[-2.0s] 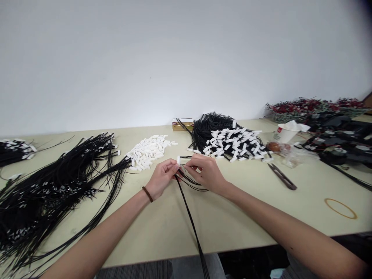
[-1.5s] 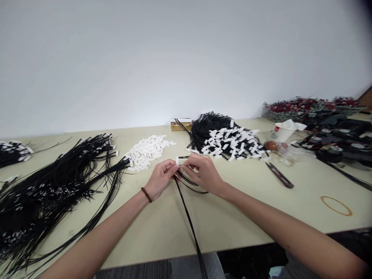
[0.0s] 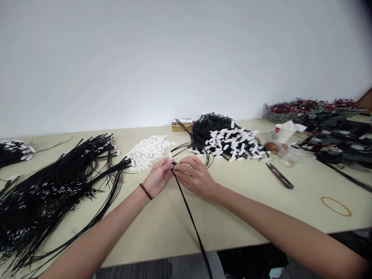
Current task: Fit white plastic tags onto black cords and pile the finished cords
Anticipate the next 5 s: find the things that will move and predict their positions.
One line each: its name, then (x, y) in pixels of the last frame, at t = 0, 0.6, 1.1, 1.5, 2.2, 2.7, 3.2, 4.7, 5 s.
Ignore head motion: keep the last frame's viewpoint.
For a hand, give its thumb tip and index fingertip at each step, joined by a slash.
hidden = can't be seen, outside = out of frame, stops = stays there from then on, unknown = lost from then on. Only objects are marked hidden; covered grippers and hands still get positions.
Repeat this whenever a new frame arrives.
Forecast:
black cord set with white tags: (176, 169) (176, 169) (177, 170) (177, 168) (181, 167) (182, 173) (182, 174) (183, 177) (183, 177)
left hand: (175, 160)/(173, 163) (174, 160)/(173, 162) (175, 160)/(174, 162) (176, 161)/(174, 162) (172, 160)/(171, 163) (176, 162)/(174, 166) (176, 163)/(174, 167) (181, 166)/(179, 172) (182, 166)/(180, 172)
right hand: (179, 175)/(174, 176) (181, 173)/(175, 173) (182, 169)/(176, 171) (179, 169)/(176, 170) (227, 126)/(225, 132) (190, 162)/(188, 166) (189, 164)/(189, 168) (187, 167)/(186, 171) (187, 169)/(188, 175)

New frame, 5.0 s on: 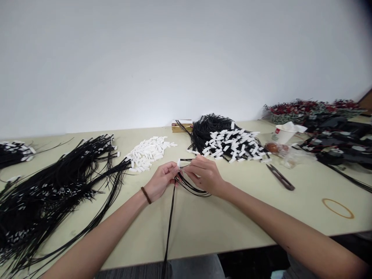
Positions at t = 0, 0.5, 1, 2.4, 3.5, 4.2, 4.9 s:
black cord set with white tags: (184, 179) (185, 180) (176, 169) (183, 171) (182, 174) (183, 176) (178, 165)
left hand: (182, 168)/(180, 174) (183, 169)/(180, 174) (176, 162)/(175, 166) (174, 162)/(173, 165) (179, 165)/(178, 169) (181, 167)/(179, 172) (173, 160)/(172, 163)
right hand: (187, 170)/(188, 177) (187, 170)/(188, 177) (179, 180)/(173, 180) (199, 152)/(194, 152) (189, 167)/(190, 174) (188, 168)/(190, 174) (184, 172)/(180, 175)

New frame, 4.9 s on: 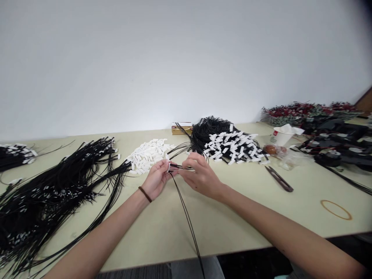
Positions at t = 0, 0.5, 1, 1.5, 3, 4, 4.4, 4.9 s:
left hand: (172, 162)/(172, 164) (174, 163)/(174, 166) (173, 163)/(173, 165) (173, 162)/(171, 165) (165, 158)/(164, 160) stops
right hand: (184, 173)/(179, 176) (178, 179)/(174, 181) (182, 175)/(176, 176) (200, 147)/(198, 150) (177, 184)/(176, 192) (176, 194)/(171, 195) (180, 190)/(172, 191) (177, 193)/(172, 196)

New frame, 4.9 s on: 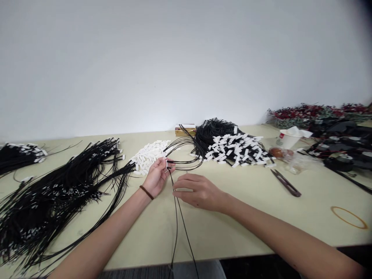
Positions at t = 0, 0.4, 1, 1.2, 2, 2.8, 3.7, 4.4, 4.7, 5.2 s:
black cord set with white tags: (180, 165) (180, 165) (182, 166) (182, 171) (185, 177) (186, 178) (186, 179) (187, 180) (181, 168) (182, 165)
left hand: (168, 159)/(168, 161) (169, 159)/(168, 161) (171, 161)/(170, 163) (175, 163)/(173, 165) (180, 167)/(178, 171) (180, 168)/(179, 172) (181, 168)/(179, 173) (183, 169)/(181, 175) (174, 163)/(174, 165) (169, 162)/(169, 163)
right hand: (181, 195)/(175, 197) (193, 169)/(186, 170) (215, 146)/(211, 143) (193, 167)/(191, 169) (190, 169)/(190, 171) (190, 169)/(190, 174) (191, 169)/(190, 174) (191, 170)/(190, 175) (190, 168)/(185, 164) (204, 151)/(198, 155)

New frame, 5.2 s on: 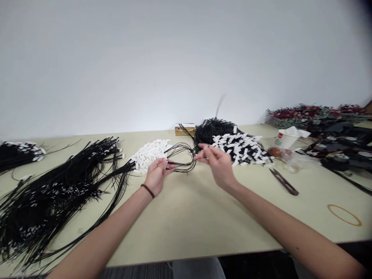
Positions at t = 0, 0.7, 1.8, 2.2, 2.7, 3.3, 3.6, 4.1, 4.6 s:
black cord set with white tags: (183, 164) (185, 171) (187, 175) (188, 169) (187, 152) (206, 157) (218, 146) (217, 89) (199, 142)
left hand: (169, 160)/(169, 162) (179, 163)/(178, 166) (184, 167)/(183, 171) (184, 169)/(185, 170) (156, 152)/(156, 152) (158, 152)/(158, 154) (170, 166)/(172, 163) (171, 165)/(175, 165) (170, 162)/(171, 163)
right hand: (204, 150)/(198, 153) (193, 164)/(193, 168) (191, 169)/(191, 173) (187, 169)/(189, 166) (223, 141)/(220, 151) (271, 143)/(279, 153) (289, 94)/(296, 104) (227, 77)/(221, 86) (199, 155)/(195, 156)

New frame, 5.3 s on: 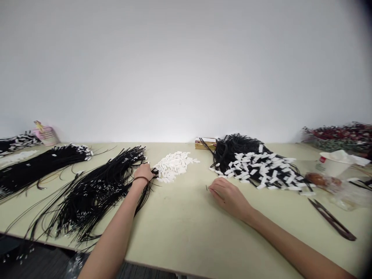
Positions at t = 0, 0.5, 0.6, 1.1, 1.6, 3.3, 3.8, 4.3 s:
black cord set with one white tag: (145, 190) (138, 177) (144, 177) (160, 198) (167, 198) (199, 197) (240, 217) (227, 218)
small bunch of white-tagged black cords: (143, 186) (143, 186) (143, 186) (143, 186) (143, 186) (141, 184) (131, 183) (119, 182)
left hand: (155, 175)/(152, 174) (153, 155)/(153, 157) (161, 157)/(161, 159) (200, 188)/(198, 187) (202, 181)/(198, 182) (161, 187)/(157, 190) (129, 191)/(136, 189) (139, 188)/(138, 190)
right hand: (212, 190)/(210, 194) (211, 191)/(207, 193) (209, 191)/(204, 190) (202, 187)/(193, 188) (206, 184)/(203, 189) (237, 163)/(238, 170) (223, 174)/(225, 180) (214, 185)/(211, 176)

